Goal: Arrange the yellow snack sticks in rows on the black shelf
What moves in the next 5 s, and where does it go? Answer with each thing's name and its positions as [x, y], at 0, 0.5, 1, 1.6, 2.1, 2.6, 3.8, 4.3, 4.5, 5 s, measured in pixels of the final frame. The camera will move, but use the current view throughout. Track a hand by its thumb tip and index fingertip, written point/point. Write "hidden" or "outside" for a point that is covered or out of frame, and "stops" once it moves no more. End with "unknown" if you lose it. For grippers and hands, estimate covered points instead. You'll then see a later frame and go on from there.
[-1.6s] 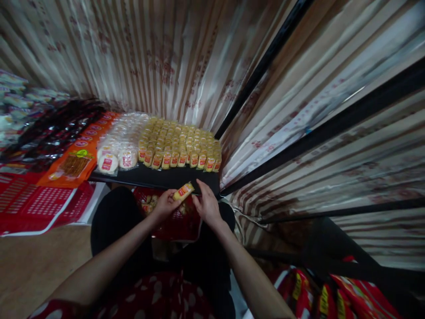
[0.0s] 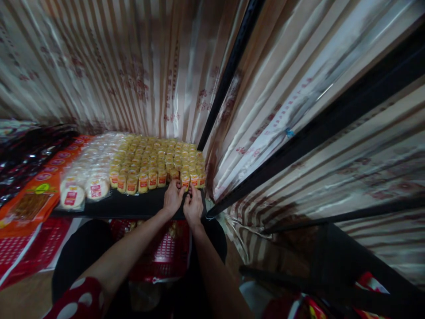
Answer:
yellow snack stick with red label: hidden hidden hidden hidden hidden hidden [159, 228] [165, 224] [169, 214] [169, 196]
left hand: [183, 187]/[181, 184] [181, 185]/[182, 184] [182, 187]/[183, 187] [155, 237]/[158, 239] unknown
right hand: [190, 196]/[191, 184] [189, 197]/[191, 182] [190, 198]/[189, 187] [160, 235]/[157, 233] [172, 235]/[167, 228] [168, 239]/[163, 238] [167, 233]/[166, 222] [172, 219]/[171, 212] [169, 218]/[171, 210] [179, 199]/[178, 189]

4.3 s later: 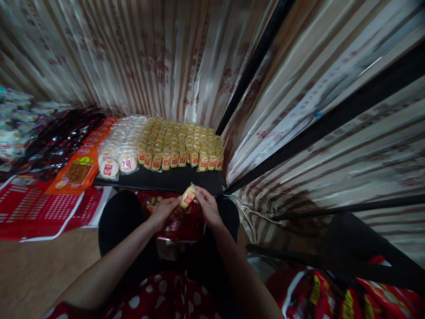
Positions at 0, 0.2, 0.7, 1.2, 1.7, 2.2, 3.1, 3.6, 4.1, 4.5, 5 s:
yellow snack stick with red label: [188, 197] [191, 189] [189, 175] [195, 162] stops
left hand: [183, 196]/[182, 206] [185, 192]/[185, 201] [190, 177]/[189, 175] [194, 166]/[191, 161] [195, 165]/[192, 163] [192, 167]/[193, 163] [179, 214]/[182, 211] [181, 217]/[182, 214] [176, 215]/[177, 216] [169, 203]/[170, 202] [172, 202]/[169, 200]
right hand: [196, 192]/[193, 187] [193, 191]/[193, 185] [201, 177]/[199, 169] [206, 175]/[204, 165] [203, 177]/[199, 164] [202, 178]/[199, 163] [180, 205]/[176, 203] unknown

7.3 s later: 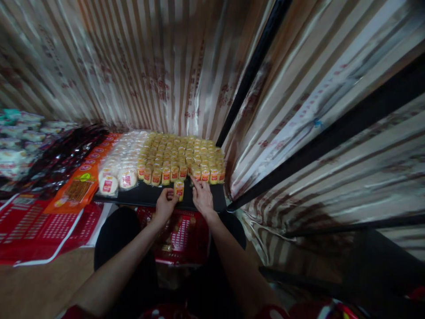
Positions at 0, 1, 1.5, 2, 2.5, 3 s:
yellow snack stick with red label: [179, 190] [188, 175] stops
left hand: [179, 195]/[174, 192] [187, 177]/[184, 176] [188, 177]/[187, 176] [187, 177]/[188, 175] [187, 177]/[187, 173] [184, 181]/[184, 175]

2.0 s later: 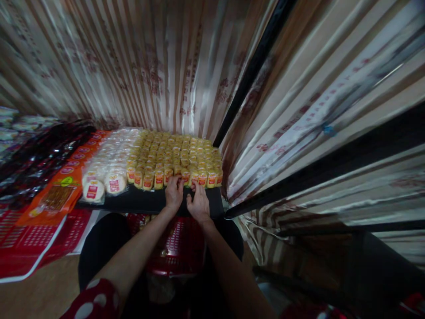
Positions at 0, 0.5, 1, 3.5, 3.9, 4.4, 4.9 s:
yellow snack stick with red label: hidden hidden hidden hidden [163, 231] [165, 199] [171, 181]

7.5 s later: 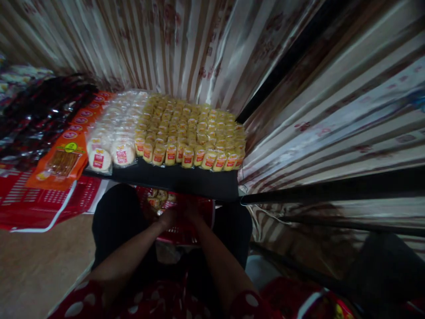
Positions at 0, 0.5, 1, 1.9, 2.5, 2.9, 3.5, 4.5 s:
yellow snack stick with red label: hidden hidden hidden [175, 202] [179, 193] [168, 184] [173, 157] [178, 157]

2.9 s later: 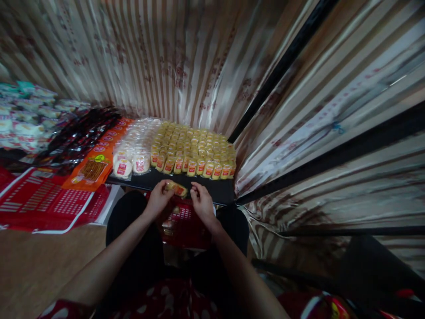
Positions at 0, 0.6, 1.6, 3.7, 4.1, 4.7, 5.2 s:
yellow snack stick with red label: [177, 189] [180, 167] [184, 168] [181, 167] stops
left hand: [174, 190]/[173, 184] [180, 169]/[181, 162] [185, 172]/[184, 164] unknown
right hand: [191, 191]/[190, 184] [195, 182]/[188, 170] [195, 181]/[193, 170] unknown

